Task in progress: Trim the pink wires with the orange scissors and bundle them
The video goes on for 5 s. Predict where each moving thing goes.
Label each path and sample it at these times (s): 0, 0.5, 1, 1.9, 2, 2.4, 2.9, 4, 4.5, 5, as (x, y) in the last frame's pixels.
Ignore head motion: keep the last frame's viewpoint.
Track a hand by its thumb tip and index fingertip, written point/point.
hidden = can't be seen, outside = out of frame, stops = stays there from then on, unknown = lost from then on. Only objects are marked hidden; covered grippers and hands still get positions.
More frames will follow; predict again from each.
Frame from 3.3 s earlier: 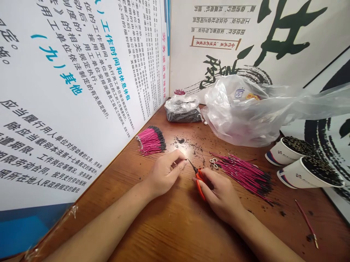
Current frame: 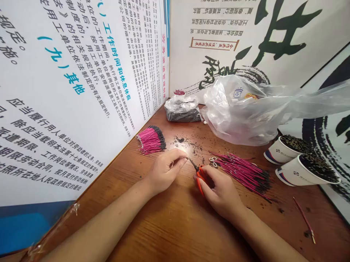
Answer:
orange-handled scissors: (199, 174) (198, 173) (199, 173) (199, 173) (199, 173) (200, 172) (213, 161) (207, 167) (209, 168) (210, 171)
left hand: (185, 159)/(188, 163) (185, 158)/(188, 162) (185, 159)/(188, 162) (185, 159)/(188, 163) (183, 159)/(187, 161) (161, 143)/(166, 137) (170, 154)/(175, 156) (182, 162)/(183, 169) (178, 160)/(179, 166) (180, 163)/(182, 169)
right hand: (198, 177)/(202, 183) (198, 177)/(201, 182) (198, 177)/(201, 182) (198, 176)/(202, 183) (198, 176)/(202, 182) (198, 176)/(203, 183) (218, 164)/(216, 159) (206, 171)/(205, 170) stops

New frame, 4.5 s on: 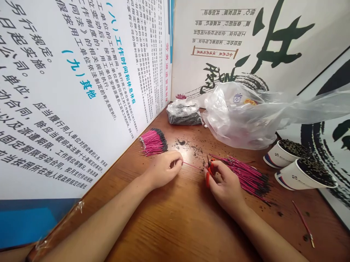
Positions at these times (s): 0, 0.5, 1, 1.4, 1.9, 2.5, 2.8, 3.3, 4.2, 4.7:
orange-handled scissors: (209, 170) (211, 173) (203, 179) (199, 176) stops
pink wire with black tip: (192, 166) (194, 168) (196, 175) (185, 159) (187, 160) (187, 161) (186, 162) (186, 161) (184, 159) (181, 159)
left hand: (180, 162)/(181, 168) (181, 164)/(184, 170) (192, 177)/(191, 181) (183, 160)/(187, 163) (185, 161)/(189, 164) (185, 161)/(189, 166) (185, 161)/(187, 167) (184, 161)/(187, 166) (184, 161)/(187, 162) (185, 161)/(185, 165)
right hand: (208, 172)/(206, 171) (208, 172)/(208, 173) (201, 179)/(201, 182) (198, 178)/(201, 182) (198, 178)/(201, 184) (199, 178)/(202, 184) (198, 179)/(202, 185) (198, 178)/(201, 184) (198, 177)/(203, 183) (198, 181)/(201, 183)

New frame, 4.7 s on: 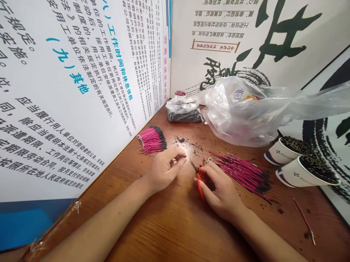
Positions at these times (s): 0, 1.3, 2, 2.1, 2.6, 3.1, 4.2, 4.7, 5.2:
right hand: (198, 179)/(201, 181) (197, 177)/(195, 170) stops

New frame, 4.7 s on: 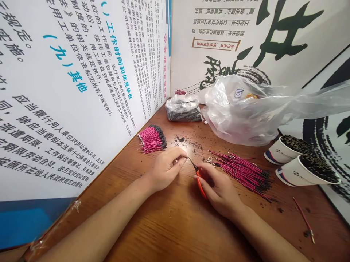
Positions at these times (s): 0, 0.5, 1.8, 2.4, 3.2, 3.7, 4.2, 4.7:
orange-handled scissors: (198, 173) (198, 174) (198, 174) (198, 174) (198, 173) (198, 174) (198, 174) (219, 166)
left hand: (185, 158)/(188, 162) (184, 159)/(187, 162) (183, 158)/(187, 163) (183, 157)/(187, 163) (184, 158)/(187, 164) (184, 161)/(187, 166) (166, 145)/(171, 145) (175, 157)/(179, 161)
right hand: (198, 177)/(194, 169) (197, 178)/(194, 169) (198, 178)/(194, 169) (198, 176)/(195, 170) (198, 177)/(196, 171) (198, 177)/(195, 170) (198, 177)/(195, 169) (217, 165)/(217, 157)

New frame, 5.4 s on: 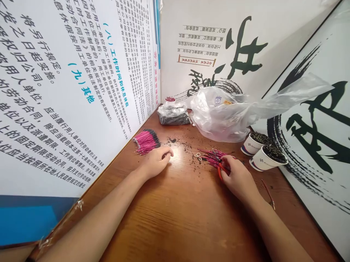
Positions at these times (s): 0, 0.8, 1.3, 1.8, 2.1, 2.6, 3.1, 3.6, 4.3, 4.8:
orange-handled scissors: (220, 165) (209, 172) (205, 176) (195, 163) (195, 159) (189, 160) stops
pink wire with black tip: (211, 162) (198, 166) (192, 171) (192, 157) (190, 154) (177, 145) (180, 145) stops
left hand: (168, 155)/(173, 158) (185, 167)/(190, 164) (183, 167)/(186, 171) (186, 161)/(190, 162) (186, 155)/(191, 156) (175, 144)/(179, 148) (180, 145)/(183, 148) stops
right hand: (221, 168)/(220, 161) (209, 174)/(205, 166) (204, 177)/(201, 168) (194, 164)/(191, 157) (194, 160)/(192, 152) (188, 161)/(186, 154) (187, 161)/(185, 155) (188, 162)/(185, 156) stops

